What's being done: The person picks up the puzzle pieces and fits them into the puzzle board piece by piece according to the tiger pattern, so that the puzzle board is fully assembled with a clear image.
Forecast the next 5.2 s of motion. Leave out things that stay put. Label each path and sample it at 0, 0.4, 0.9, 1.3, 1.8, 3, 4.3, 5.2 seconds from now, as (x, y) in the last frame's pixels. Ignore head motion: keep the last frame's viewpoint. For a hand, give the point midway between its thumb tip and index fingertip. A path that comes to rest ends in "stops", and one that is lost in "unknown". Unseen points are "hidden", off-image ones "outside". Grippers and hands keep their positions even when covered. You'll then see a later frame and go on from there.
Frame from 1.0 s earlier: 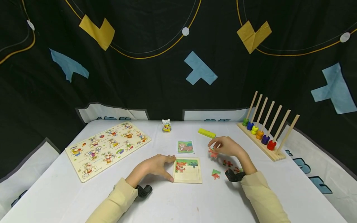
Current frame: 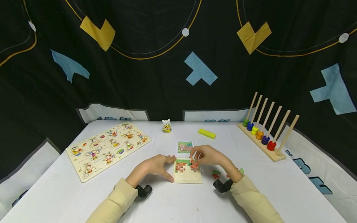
orange tiger jigsaw piece: (194, 165) (189, 168) (187, 169) stops
right hand: (189, 160) (183, 162) (182, 164) (182, 165) (181, 169) (181, 169) (211, 162) (221, 162)

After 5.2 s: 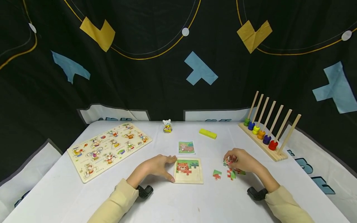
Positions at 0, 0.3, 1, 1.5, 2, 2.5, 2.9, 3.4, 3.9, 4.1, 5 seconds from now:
orange and teal jigsaw piece: (228, 162) (227, 159) (205, 161) (195, 168) stops
right hand: (222, 162) (220, 157) (200, 159) (189, 166) (188, 167) (188, 168) (190, 169) (190, 170) (192, 169) (197, 167) (226, 169)

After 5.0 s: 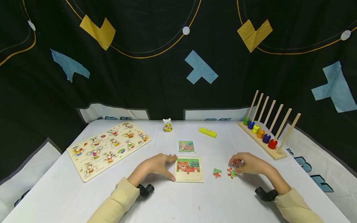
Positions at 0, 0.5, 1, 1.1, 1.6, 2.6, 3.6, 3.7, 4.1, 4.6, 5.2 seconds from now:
light green and orange corner jigsaw piece: hidden (240, 169) (241, 169) (241, 169) (224, 170) (186, 171) (182, 173) stops
right hand: (227, 168) (234, 169) (235, 168) (235, 168) (217, 167) (182, 168) (175, 171) (175, 171) (176, 171) stops

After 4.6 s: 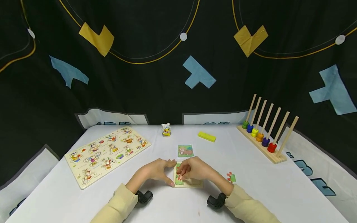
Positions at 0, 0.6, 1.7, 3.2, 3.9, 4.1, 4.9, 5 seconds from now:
green and orange edge jigsaw piece: (231, 177) (231, 177) (231, 177) (229, 176) (232, 182) (232, 182) (203, 174) (198, 176)
right hand: (177, 175) (177, 174) (177, 176) (221, 177) (225, 179) (226, 181) (198, 171) (193, 172)

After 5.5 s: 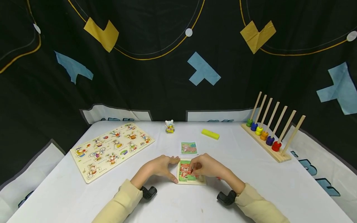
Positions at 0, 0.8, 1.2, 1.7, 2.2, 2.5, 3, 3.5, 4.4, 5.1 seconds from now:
green and red-orange corner jigsaw piece: (219, 178) (219, 178) (219, 178) (219, 178) (219, 178) (220, 174) (222, 173) (218, 170) (199, 176) hidden
right hand: (187, 173) (185, 175) (185, 176) (187, 177) (204, 171) (213, 174) (216, 174) (211, 168) (194, 173) unknown

